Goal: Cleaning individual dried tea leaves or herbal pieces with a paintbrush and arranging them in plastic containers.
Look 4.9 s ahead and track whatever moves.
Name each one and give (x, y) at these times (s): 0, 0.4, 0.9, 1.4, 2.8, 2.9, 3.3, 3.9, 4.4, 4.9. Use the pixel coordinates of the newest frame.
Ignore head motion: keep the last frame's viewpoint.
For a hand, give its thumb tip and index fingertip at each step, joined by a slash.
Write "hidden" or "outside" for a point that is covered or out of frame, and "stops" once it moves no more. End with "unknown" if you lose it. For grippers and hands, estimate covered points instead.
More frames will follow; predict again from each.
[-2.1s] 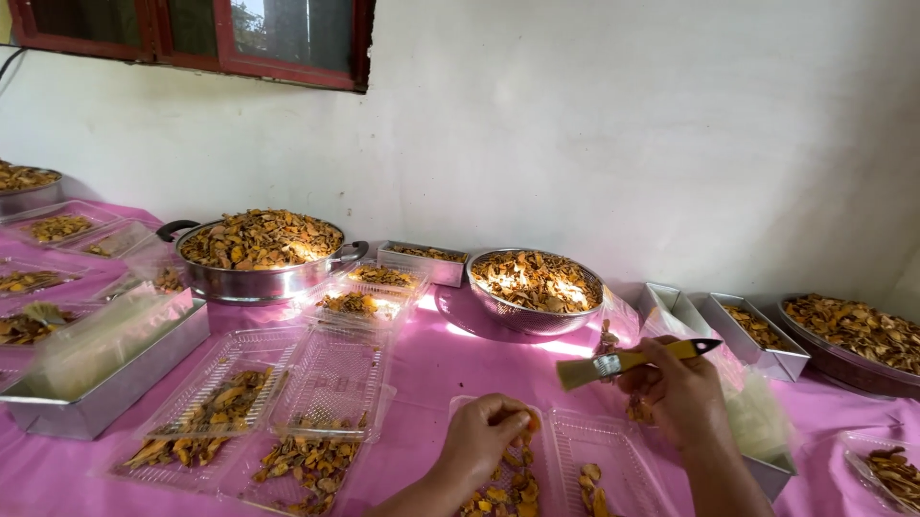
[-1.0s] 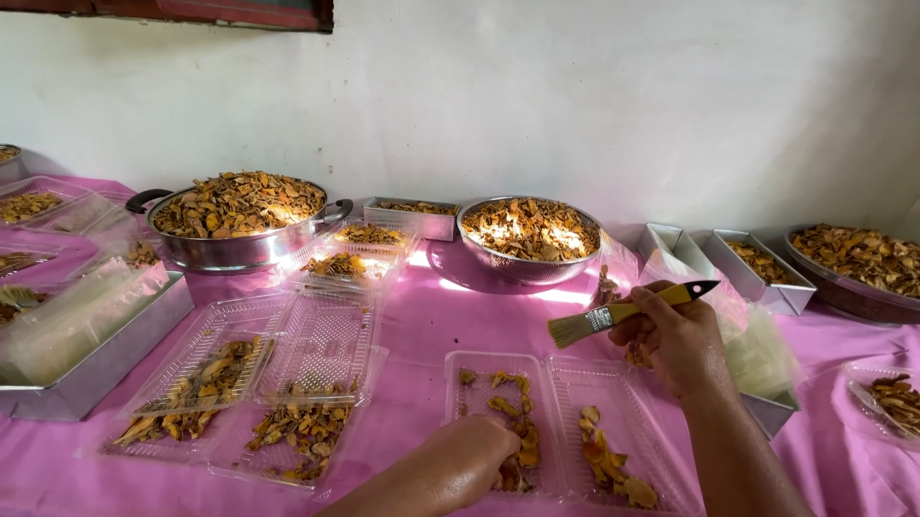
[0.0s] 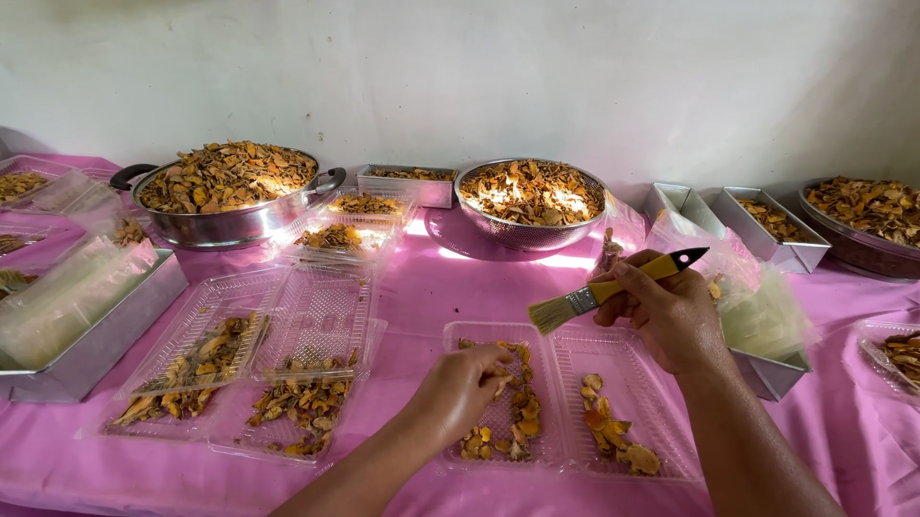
yellow-handled paintbrush: (615, 287) (592, 304) (583, 326) (651, 262) (637, 272) (631, 275) (570, 335) (589, 298) (572, 317) (648, 269)
pale tan dried herb slice: (500, 376) (507, 337) (505, 321) (576, 361) hidden hidden hidden hidden hidden hidden
small orange dried herb slice: hidden hidden hidden hidden hidden hidden (501, 346) (499, 329) (502, 326) (578, 395)
left hand: (503, 383)/(513, 359) (498, 336)/(493, 317) (497, 322)/(488, 303) (574, 370)/(571, 335) (486, 413)/(491, 429) (496, 398)/(495, 408) (498, 353)/(497, 352) (494, 332)/(492, 328) (495, 326)/(492, 323) (571, 394)/(574, 401)
right hand: (619, 266)/(607, 276) (596, 289)/(588, 295) (587, 300)/(582, 312) (650, 247)/(642, 251) (634, 255)/(627, 263) (629, 257)/(620, 265) (564, 319)/(561, 327) (596, 278)/(589, 285) (577, 298)/(572, 299) (654, 247)/(651, 260)

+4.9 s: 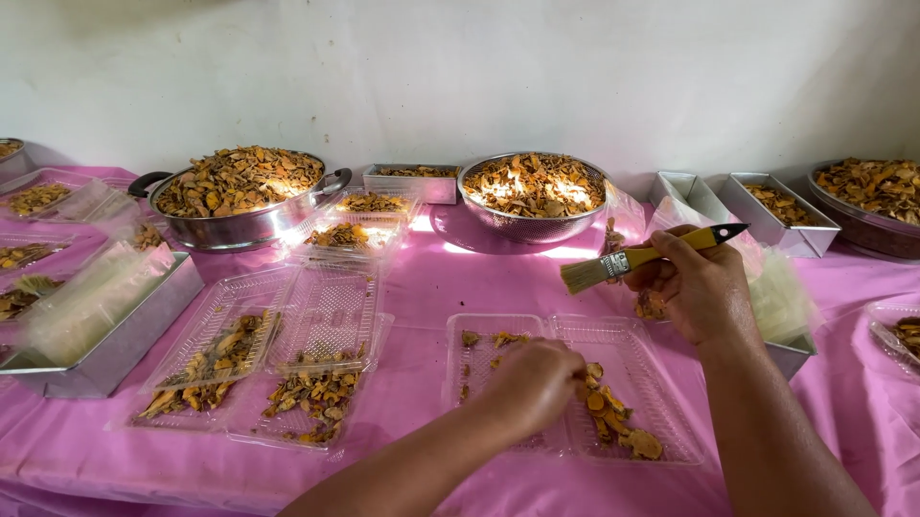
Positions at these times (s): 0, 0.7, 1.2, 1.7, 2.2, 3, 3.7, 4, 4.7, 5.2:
yellow-handled paintbrush: (648, 256) (641, 257) (639, 260) (629, 266) (619, 270) (593, 287) (599, 291) (639, 265) (654, 259) (649, 263)
small brown dried herb slice: hidden hidden hidden hidden (510, 358) (494, 313) (528, 333) (552, 331) hidden hidden
left hand: (575, 381)/(578, 388) (537, 411)/(526, 401) (516, 394)/(530, 402) (519, 377)/(524, 364) (514, 366)/(518, 358) (502, 313)/(497, 310) (530, 332)/(523, 322) (554, 339)/(551, 329) (532, 406)/(530, 413) (497, 421)/(526, 377)
right hand: (654, 233)/(651, 247) (642, 239)/(637, 249) (639, 239)/(633, 249) (632, 246)/(630, 254) (622, 251)/(619, 254) (594, 269)/(584, 277) (597, 278)/(595, 283) (635, 250)/(635, 257) (653, 240)/(648, 252) (645, 244)/(642, 254)

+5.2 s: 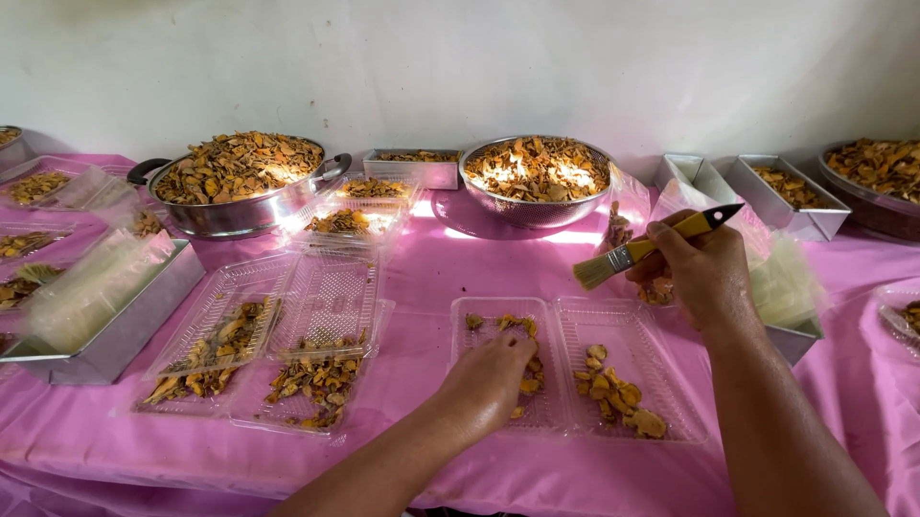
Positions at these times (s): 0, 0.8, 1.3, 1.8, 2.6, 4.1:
yellow-handled paintbrush: (654, 246) (646, 248) (646, 249) (645, 248) (579, 302) (580, 300)
left hand: (500, 405)/(529, 361) (488, 403)/(512, 400) (488, 409)/(514, 401) (487, 411)/(503, 416) (514, 349)/(519, 324) (521, 340)/(511, 298)
right hand: (651, 226)/(647, 236) (643, 228)/(636, 240) (643, 227)/(635, 239) (640, 228)/(633, 239) (580, 279)/(573, 289) (584, 277)/(578, 286)

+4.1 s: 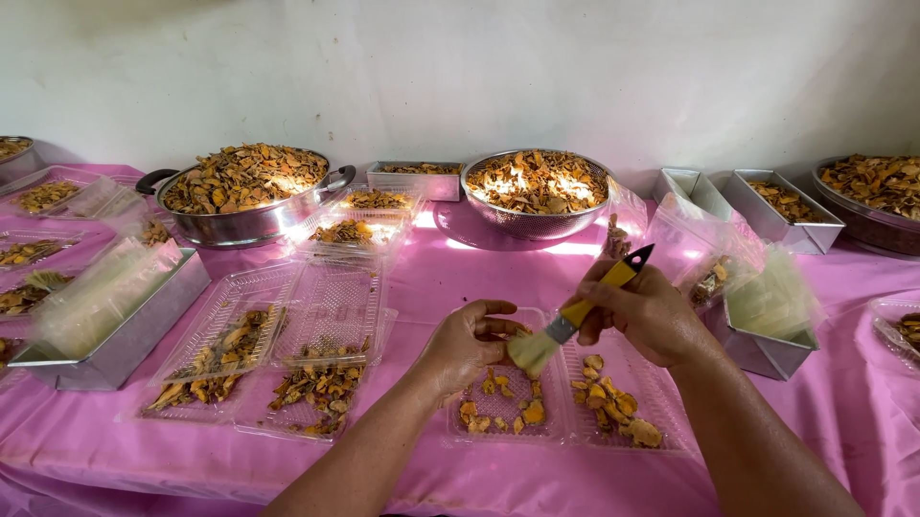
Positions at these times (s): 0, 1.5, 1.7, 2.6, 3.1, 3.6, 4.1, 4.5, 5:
yellow-handled paintbrush: (579, 310) (638, 263) (638, 263) (625, 271) (626, 272) (603, 275) (577, 292) (586, 292) (595, 307)
large orange dried herb slice: (533, 412) (533, 412) (533, 412) (533, 412) (530, 411) (527, 363) (511, 329) stops
left hand: (521, 349)/(512, 308) (582, 372)/(614, 357) (531, 389)/(576, 358) (526, 407)/(517, 406) (511, 416)/(515, 411) (522, 374)/(525, 368) (513, 337)/(508, 334) (517, 333)/(513, 329) (518, 334)/(513, 327)
right hand: (582, 288)/(577, 297) (642, 242)/(640, 252) (642, 242)/(638, 253) (626, 247)/(619, 257) (625, 248)/(618, 258) (604, 258)/(597, 264) (572, 285)/(570, 286) (577, 275)/(567, 287) (591, 272)/(588, 295)

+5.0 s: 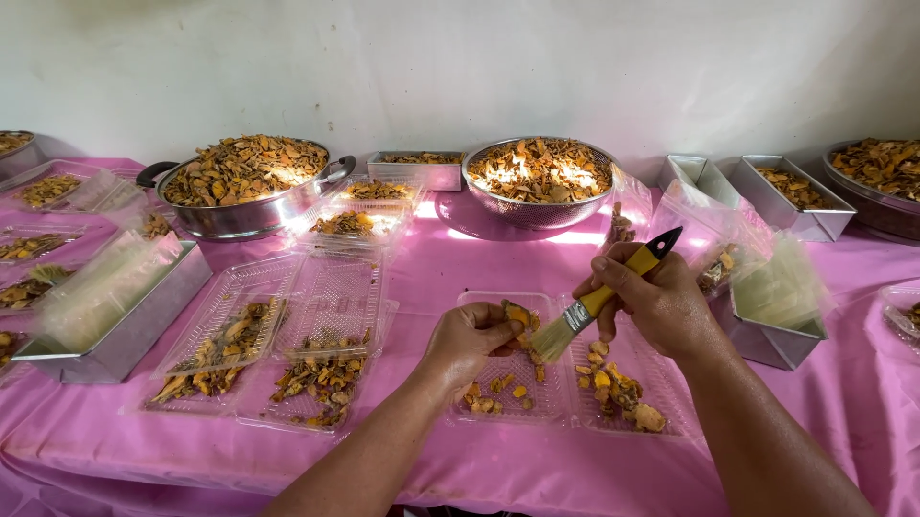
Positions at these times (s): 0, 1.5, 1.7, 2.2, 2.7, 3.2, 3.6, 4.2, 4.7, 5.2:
yellow-handled paintbrush: (601, 297) (609, 281) (656, 248) (666, 244) (658, 251) (654, 255) (647, 258) (582, 293) (579, 294) (643, 246)
large orange dried herb slice: (517, 314) (509, 291) (541, 297) (658, 396) stops
narrow dried herb slice: hidden hidden hidden hidden hidden hidden (522, 352) (512, 299) (512, 297) (557, 329)
left hand: (522, 325)/(517, 318) (515, 302)/(508, 298) (547, 312)/(540, 301) (604, 365)/(621, 368) (527, 387)/(531, 361) (520, 366)/(530, 357) (516, 356)/(529, 354) (510, 308)/(511, 302) (509, 304)/(510, 298) (558, 329)/(557, 320)
right hand: (596, 262)/(593, 286) (601, 253)/(603, 275) (654, 220)/(651, 247) (665, 213)/(657, 239) (652, 222)/(644, 243) (648, 226)/(642, 248) (641, 227)/(637, 249) (572, 269)/(572, 292) (560, 281)/(563, 290) (625, 232)/(627, 239)

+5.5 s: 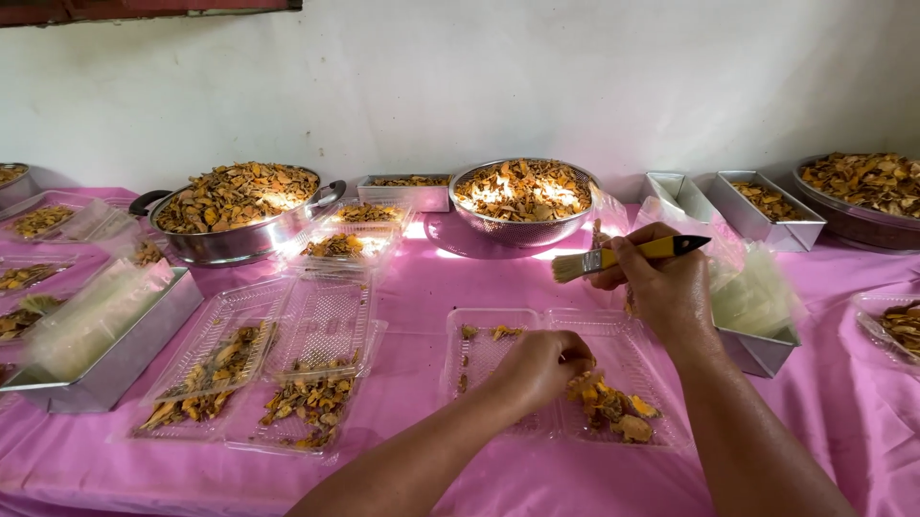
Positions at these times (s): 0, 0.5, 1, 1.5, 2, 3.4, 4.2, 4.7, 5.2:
yellow-handled paintbrush: (628, 256) (619, 263) (615, 266) (611, 267) (611, 267) (566, 309) (630, 261) (623, 266) (620, 268)
small brown dried herb slice: hidden hidden hidden hidden (495, 394) (487, 319) hidden hidden hidden
left hand: (587, 368)/(591, 361) (495, 423)/(510, 397) (463, 407)/(487, 417) (456, 407)/(480, 419) (481, 401)/(483, 413) (486, 315)/(488, 321) (576, 336)/(569, 333) (521, 339)/(539, 324) (514, 353)/(528, 350)
right hand: (614, 244)/(615, 251) (604, 248)/(603, 256) (598, 250)/(600, 260) (593, 253)/(597, 263) (594, 254)/(596, 263) (549, 298)/(549, 310) (617, 249)/(620, 254) (609, 252)/(607, 262) (607, 255)/(604, 265)

